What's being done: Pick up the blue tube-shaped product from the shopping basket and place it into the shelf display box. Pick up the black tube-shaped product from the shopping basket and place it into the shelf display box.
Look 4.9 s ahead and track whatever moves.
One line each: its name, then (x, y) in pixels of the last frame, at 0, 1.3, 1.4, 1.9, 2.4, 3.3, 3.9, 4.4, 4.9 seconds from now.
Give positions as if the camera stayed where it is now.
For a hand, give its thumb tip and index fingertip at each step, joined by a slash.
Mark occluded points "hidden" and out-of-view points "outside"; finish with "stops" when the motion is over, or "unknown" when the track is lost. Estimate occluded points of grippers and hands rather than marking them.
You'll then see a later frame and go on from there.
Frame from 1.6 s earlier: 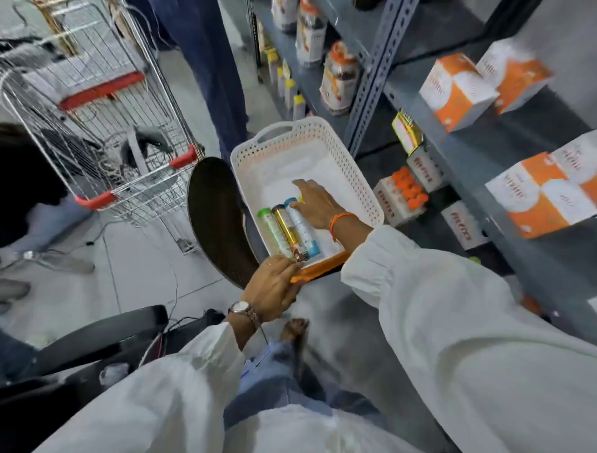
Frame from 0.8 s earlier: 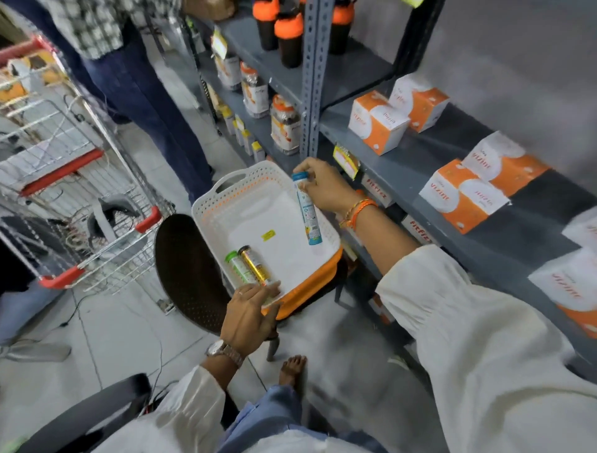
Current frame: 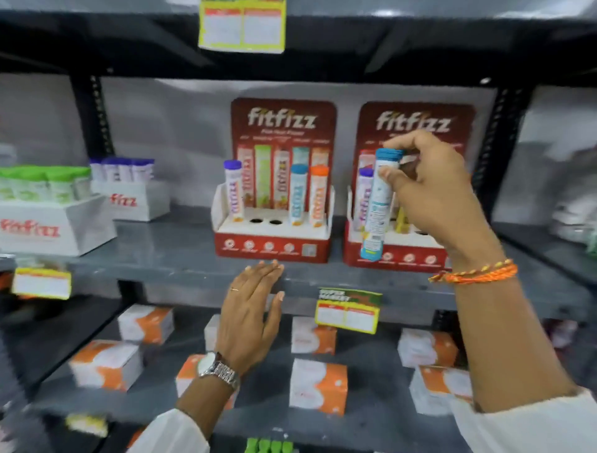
blue-capped tablet tube: (381, 205) (434, 199) (433, 200) (434, 199) (431, 202) stops
left hand: (278, 293)/(279, 268) (291, 293)/(284, 272) (291, 293)/(285, 272) (289, 292)/(285, 270) (289, 293)/(287, 270) (205, 356)/(204, 324) outside outside outside
right hand: (385, 166)/(385, 149) (450, 173)/(439, 159) (453, 172)/(436, 161) (444, 169)/(433, 169) (431, 183)/(426, 168) (293, 187)/(290, 161) outside outside outside

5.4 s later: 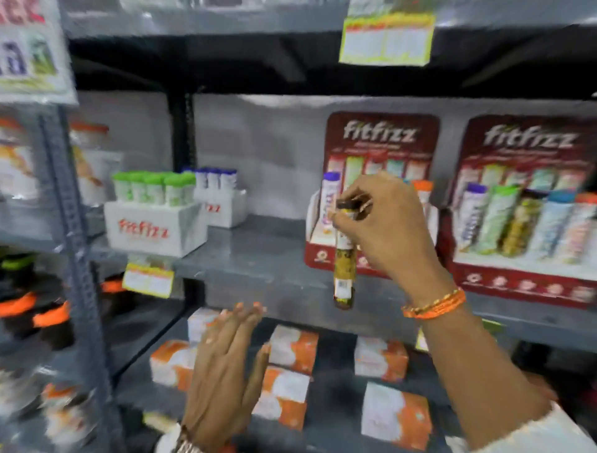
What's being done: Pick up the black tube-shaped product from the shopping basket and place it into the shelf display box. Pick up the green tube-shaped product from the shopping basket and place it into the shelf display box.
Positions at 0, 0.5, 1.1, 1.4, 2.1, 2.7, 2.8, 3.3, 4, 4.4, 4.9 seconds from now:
black-capped gold tablet tube: (345, 254) (380, 196) (371, 203) (371, 205) stops
green-capped tablet tube: (276, 267) hidden hidden hidden hidden hidden hidden outside outside outside outside
left hand: (265, 344)/(263, 310) (315, 294)/(311, 275) (315, 295)/(311, 275) (314, 297)/(311, 275) (314, 298)/(310, 275) (305, 308)/(301, 275) (285, 327)/(285, 291) outside outside outside outside
right hand: (335, 214)/(343, 206) (367, 169)/(381, 160) (358, 178)/(375, 171) (382, 189)/(364, 181) (371, 189)/(360, 180) (363, 178)/(361, 153) (356, 174)/(356, 147) (181, 367)/(169, 348) outside outside (136, 409)/(133, 397)

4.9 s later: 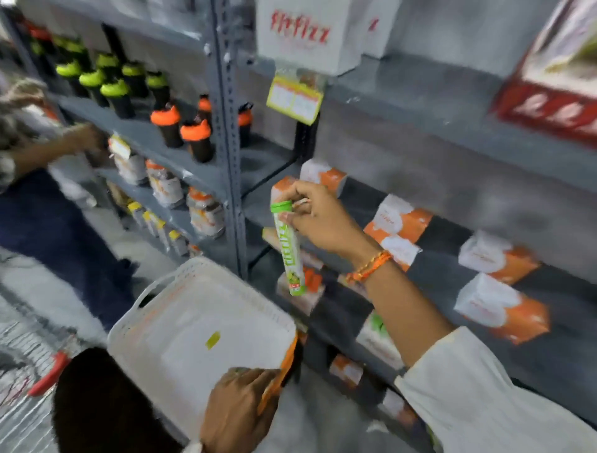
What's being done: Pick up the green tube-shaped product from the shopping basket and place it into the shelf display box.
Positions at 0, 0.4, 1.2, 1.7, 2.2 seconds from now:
green-capped tablet tube: (289, 248) outside outside outside outside
left hand: (279, 397)/(284, 379) (413, 207)/(423, 164) (488, 145)/(485, 121) (485, 147)/(484, 123) (482, 149)/(483, 124)
right hand: (283, 215)/(281, 206) outside outside outside outside

